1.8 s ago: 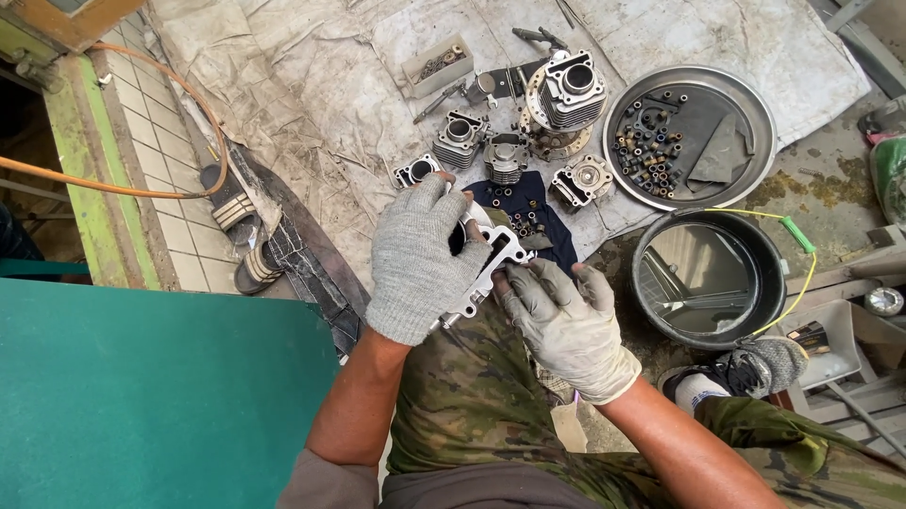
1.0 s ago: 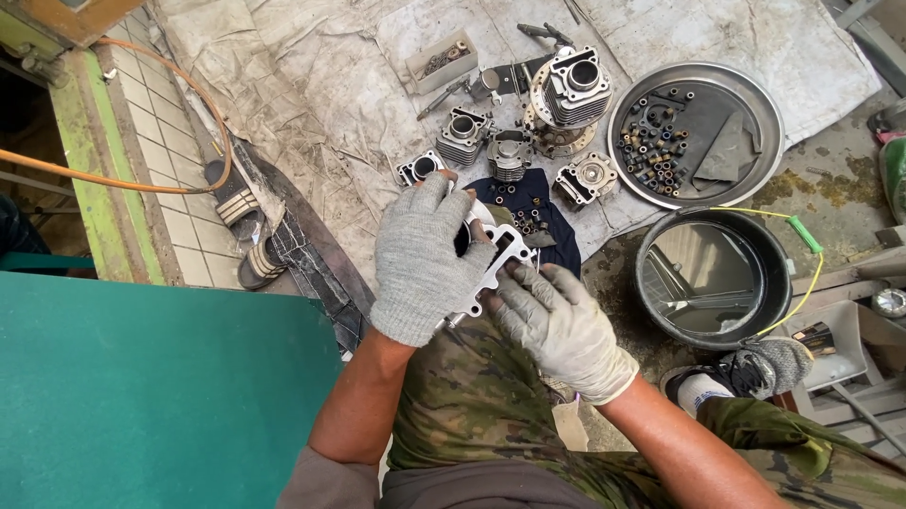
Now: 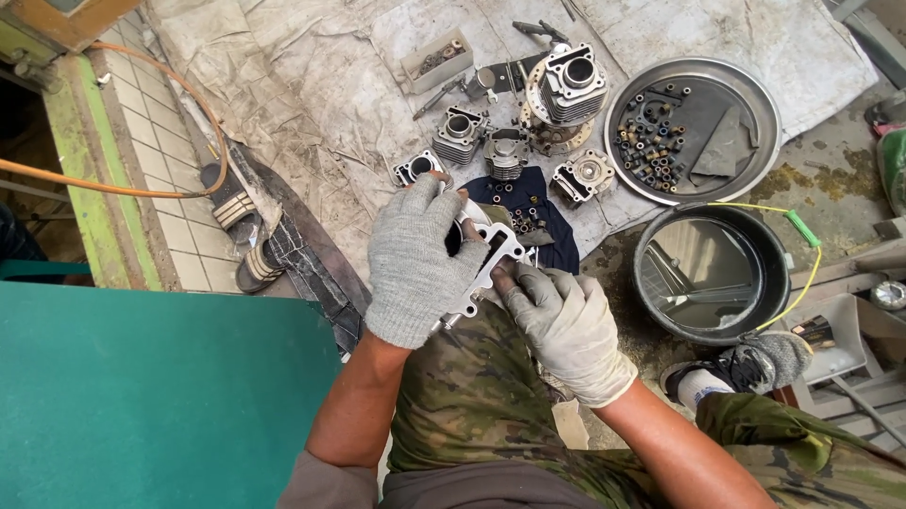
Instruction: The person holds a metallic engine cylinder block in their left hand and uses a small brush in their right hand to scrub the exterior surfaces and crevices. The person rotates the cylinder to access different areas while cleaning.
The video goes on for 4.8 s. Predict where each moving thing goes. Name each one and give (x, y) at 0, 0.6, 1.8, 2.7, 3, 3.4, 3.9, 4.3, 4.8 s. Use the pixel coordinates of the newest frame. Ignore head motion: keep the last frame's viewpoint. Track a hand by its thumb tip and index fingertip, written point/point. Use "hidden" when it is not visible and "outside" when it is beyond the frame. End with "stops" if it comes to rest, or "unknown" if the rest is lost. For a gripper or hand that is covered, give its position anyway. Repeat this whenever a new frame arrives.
right hand: (513, 300)/(499, 276) (512, 291)/(500, 267) (524, 290)/(500, 273) (524, 287)/(494, 268) (517, 287)/(493, 266) (504, 293)/(496, 268) (513, 284)/(492, 262) (504, 290)/(485, 274) (486, 303)/(475, 282)

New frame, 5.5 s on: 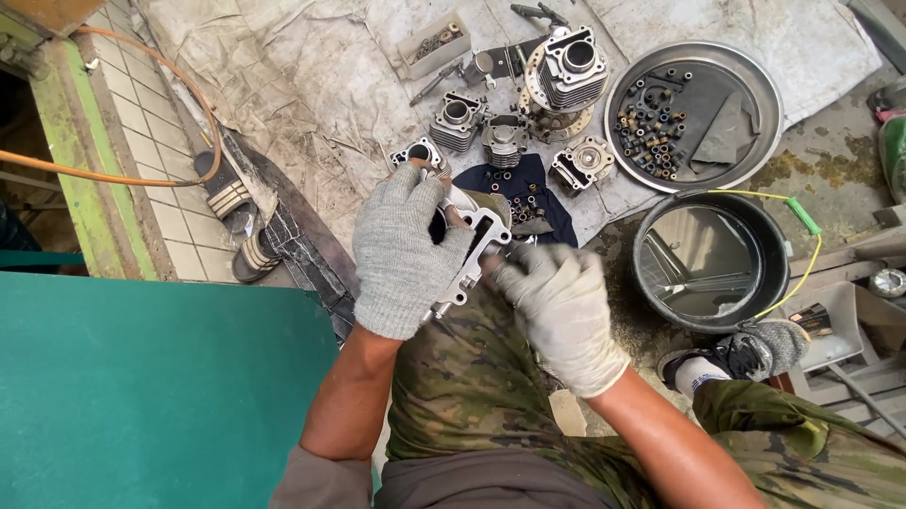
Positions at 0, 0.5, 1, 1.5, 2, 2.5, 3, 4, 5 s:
small folded piece of sandpaper: (490, 270) (481, 287) (494, 268) (492, 270) (489, 265) (499, 273) (489, 264) (488, 261) hidden
right hand: (509, 279)/(487, 260) (503, 293)/(482, 280) (513, 275)/(495, 259) (510, 274)/(488, 263) (500, 272)/(488, 251) (529, 283)/(497, 258) (503, 272)/(489, 252) (505, 272)/(491, 250) (588, 280)/(566, 258)

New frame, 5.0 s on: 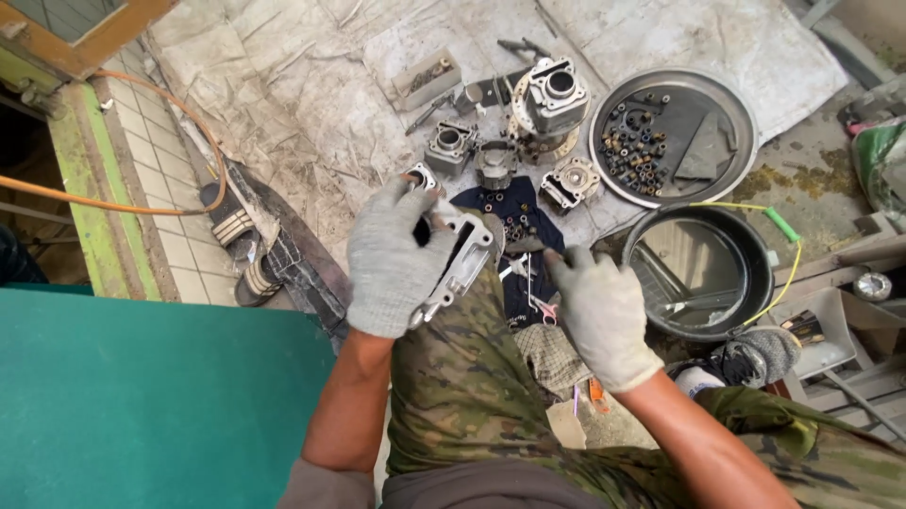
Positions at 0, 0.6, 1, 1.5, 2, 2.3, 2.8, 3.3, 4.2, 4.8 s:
small folded piece of sandpaper: hidden (470, 281) (489, 269) (474, 282) (453, 323) (456, 311) (460, 328) (475, 311) (463, 312) (474, 319)
left hand: (438, 221)/(435, 197) (438, 229)/(434, 201) (444, 226)/(438, 199) (436, 229)/(436, 202) (429, 239)/(435, 214) (438, 235)/(443, 207) (433, 233)/(436, 208) (434, 231)/(438, 203) (438, 236)/(445, 207) (436, 241)/(444, 214)
right hand: (571, 282)/(550, 263) (485, 282)/(469, 261) (508, 285)/(493, 261) (492, 287)/(475, 265) (458, 318)/(444, 320) (477, 313)/(454, 301) (456, 311)/(444, 297) (478, 315)/(472, 305) (476, 319)/(460, 303) (475, 314)/(461, 306)

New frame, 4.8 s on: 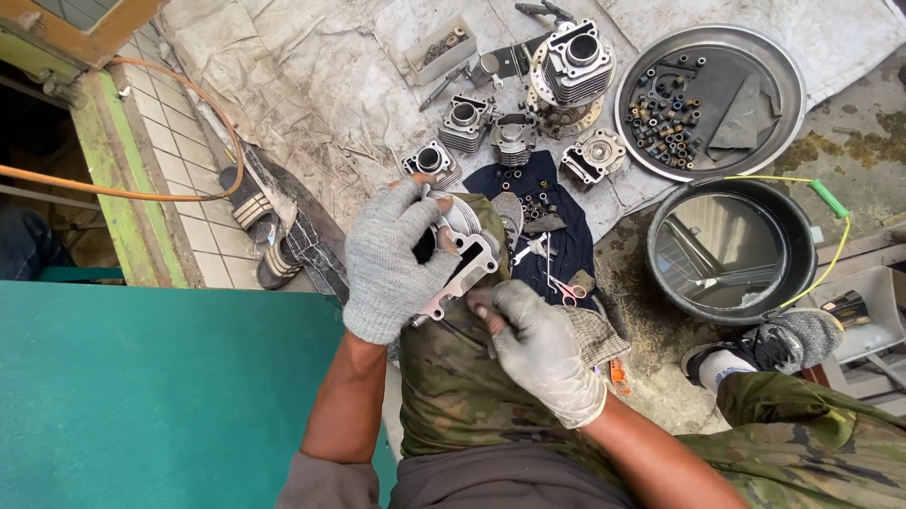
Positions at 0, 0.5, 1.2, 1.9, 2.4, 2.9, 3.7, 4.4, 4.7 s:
small folded piece of sandpaper: (484, 311) (467, 312) (466, 302) (468, 301) (483, 279) (462, 312) (464, 306) (466, 312) (482, 284)
right hand: (485, 306)/(470, 299) (464, 301)/(451, 294) (486, 300)/(463, 288) (497, 311)/(469, 290) (510, 293)/(485, 271) (462, 307)/(459, 298) (467, 297)/(463, 298) (473, 316)/(462, 311) (496, 289)/(488, 275)

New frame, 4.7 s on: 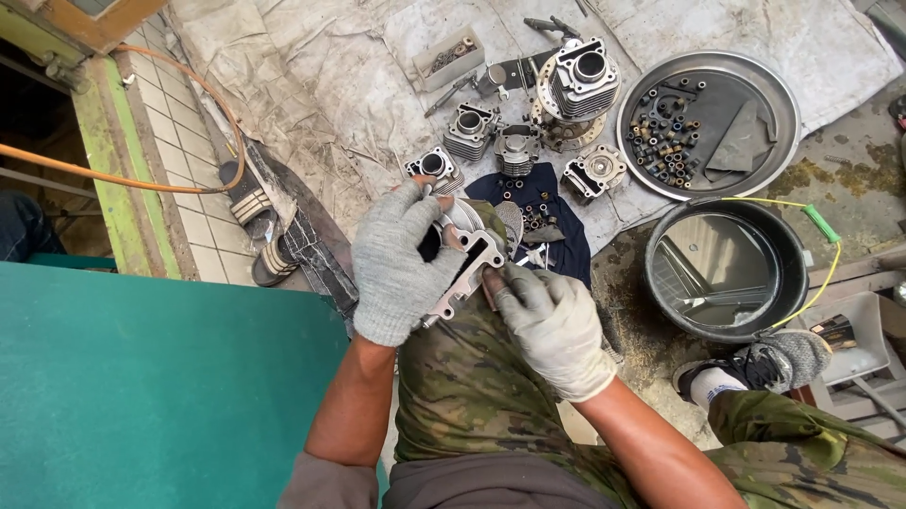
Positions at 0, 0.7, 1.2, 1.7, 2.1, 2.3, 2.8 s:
silver engine cylinder block: (443, 256) (445, 254) (448, 254) (422, 254) (428, 240) (433, 230) (448, 234)
small folded piece of sandpaper: (490, 290) (474, 300) (472, 321) (497, 301) (458, 280) (461, 271) (481, 269)
left hand: (449, 233)/(450, 204) (452, 229)/(452, 202) (454, 230)/(453, 205) (428, 225)/(431, 199) (430, 207)/(435, 186) (438, 201)/(440, 182) (456, 206)/(457, 182)
right hand: (504, 295)/(497, 281) (490, 302)/(475, 286) (475, 313)/(459, 296) (510, 323)/(501, 299) (474, 286)/(461, 273) (479, 294)/(460, 268) (509, 275)/(490, 257)

